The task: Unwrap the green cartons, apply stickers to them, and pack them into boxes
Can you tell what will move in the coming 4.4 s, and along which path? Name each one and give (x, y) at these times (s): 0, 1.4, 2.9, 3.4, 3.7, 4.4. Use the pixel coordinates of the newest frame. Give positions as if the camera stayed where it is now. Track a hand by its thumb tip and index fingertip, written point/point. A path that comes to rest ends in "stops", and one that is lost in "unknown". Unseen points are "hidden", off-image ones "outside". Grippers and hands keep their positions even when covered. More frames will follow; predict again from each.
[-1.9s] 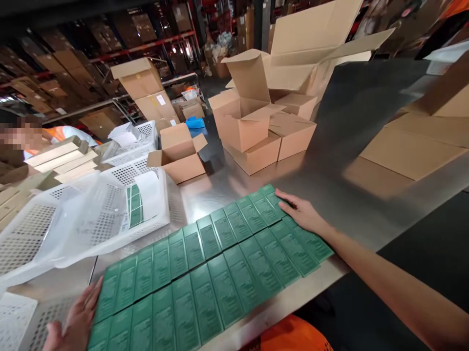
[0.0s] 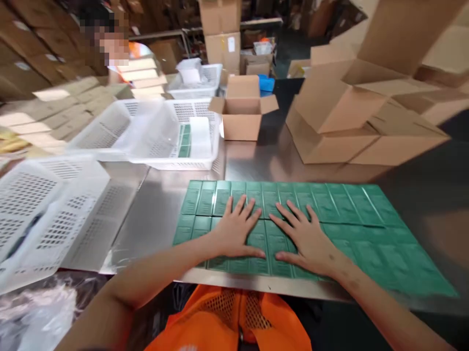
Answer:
pair of green cartons: (188, 214) (168, 215) (164, 209) stops
pair of green cartons: (204, 215) (204, 215) (176, 211) stops
pair of green cartons: (220, 216) (220, 216) (220, 216) (218, 215) (216, 215) (186, 212)
left hand: (266, 257)/(260, 209) (163, 246)/(162, 237) (171, 258)/(161, 242) (212, 184)/(215, 175) (223, 185)/(222, 182) (196, 181)/(195, 174)
right hand: (273, 255)/(266, 214) (176, 176)/(179, 173) (194, 199)/(191, 170) (215, 266)/(200, 251) (206, 263)/(202, 250) (183, 259)/(177, 251)

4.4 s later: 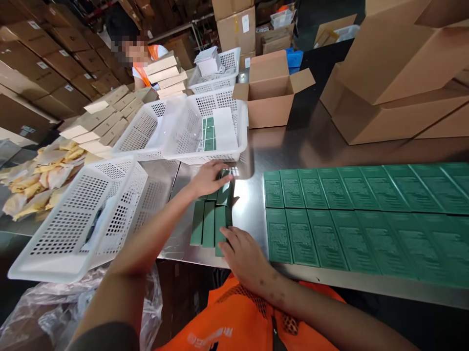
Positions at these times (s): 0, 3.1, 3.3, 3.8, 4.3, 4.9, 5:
pair of green cartons: (275, 208) (275, 208) (275, 208) (275, 208) (275, 208) (271, 207) (261, 207)
right hand: (224, 251)/(218, 243) (214, 244)/(218, 209) (214, 244)/(218, 211) (215, 245)/(220, 210) (260, 266)/(246, 254) (276, 255)/(261, 240) (267, 254)/(252, 239)

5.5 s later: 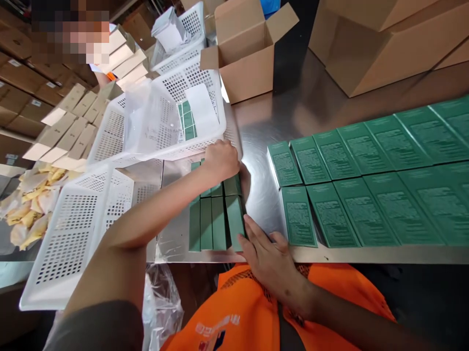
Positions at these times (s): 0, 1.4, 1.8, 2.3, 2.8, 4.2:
pair of green cartons: (293, 186) (244, 193) stops
pair of green cartons: (319, 183) (319, 183) (319, 183) (319, 183) (260, 188) (256, 190)
pair of green cartons: (347, 178) (347, 178) (347, 178) (347, 178) (347, 178) (269, 188)
left hand: (238, 161)/(229, 155) (247, 159)/(242, 154) (247, 160)/(241, 157) (299, 136)/(294, 134) (266, 150)/(253, 149) (274, 148)/(262, 154)
right hand: (247, 244)/(240, 237) (249, 244)/(246, 240) (245, 243)/(246, 238) (341, 258)/(311, 241) (281, 243)/(269, 233) (275, 241)/(277, 229)

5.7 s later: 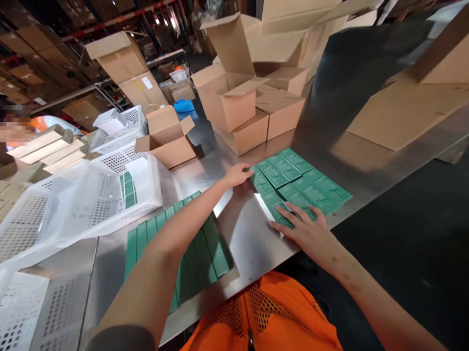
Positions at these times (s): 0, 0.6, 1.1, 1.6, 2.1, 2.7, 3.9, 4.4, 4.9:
pair of green cartons: (268, 194) (219, 219) stops
pair of green cartons: (282, 185) (282, 185) (282, 185) (281, 191) (231, 214) stops
pair of green cartons: (295, 178) (295, 178) (295, 178) (295, 178) (295, 178) (288, 191) (271, 184) stops
pair of green cartons: (308, 172) (308, 172) (308, 172) (308, 172) (308, 172) (308, 172) (302, 174) (251, 204) (279, 179)
left hand: (251, 171)/(248, 167) (216, 191)/(211, 193) (216, 196)/(212, 193) (262, 170)/(258, 166) (228, 189)/(222, 186) (272, 165)/(268, 163) (293, 153)/(284, 152) (242, 179)/(237, 177) (144, 210)/(155, 200)
right hand: (293, 227)/(274, 223) (231, 268)/(228, 253) (238, 271)/(231, 246) (305, 221)/(289, 217) (248, 269)/(239, 244) (314, 218)/(298, 209) (328, 206)/(313, 202) (272, 244)/(262, 239) (274, 201)/(267, 188)

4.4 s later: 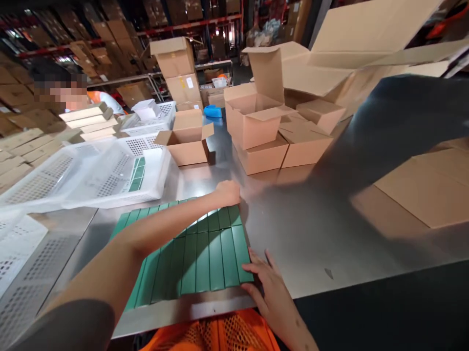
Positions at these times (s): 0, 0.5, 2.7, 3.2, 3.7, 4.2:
pair of green cartons: (242, 227) (278, 212) stops
white QR code sticker sheet: (153, 172) (153, 172) (160, 159) (138, 231) (98, 242) (121, 240)
left hand: (241, 198)/(237, 194) (136, 200)/(151, 193) (139, 200)/(144, 194) (99, 228)/(102, 208) (50, 225)/(60, 204) (81, 242)/(89, 200)
right hand: (247, 279)/(239, 270) (264, 234)/(262, 216) unknown

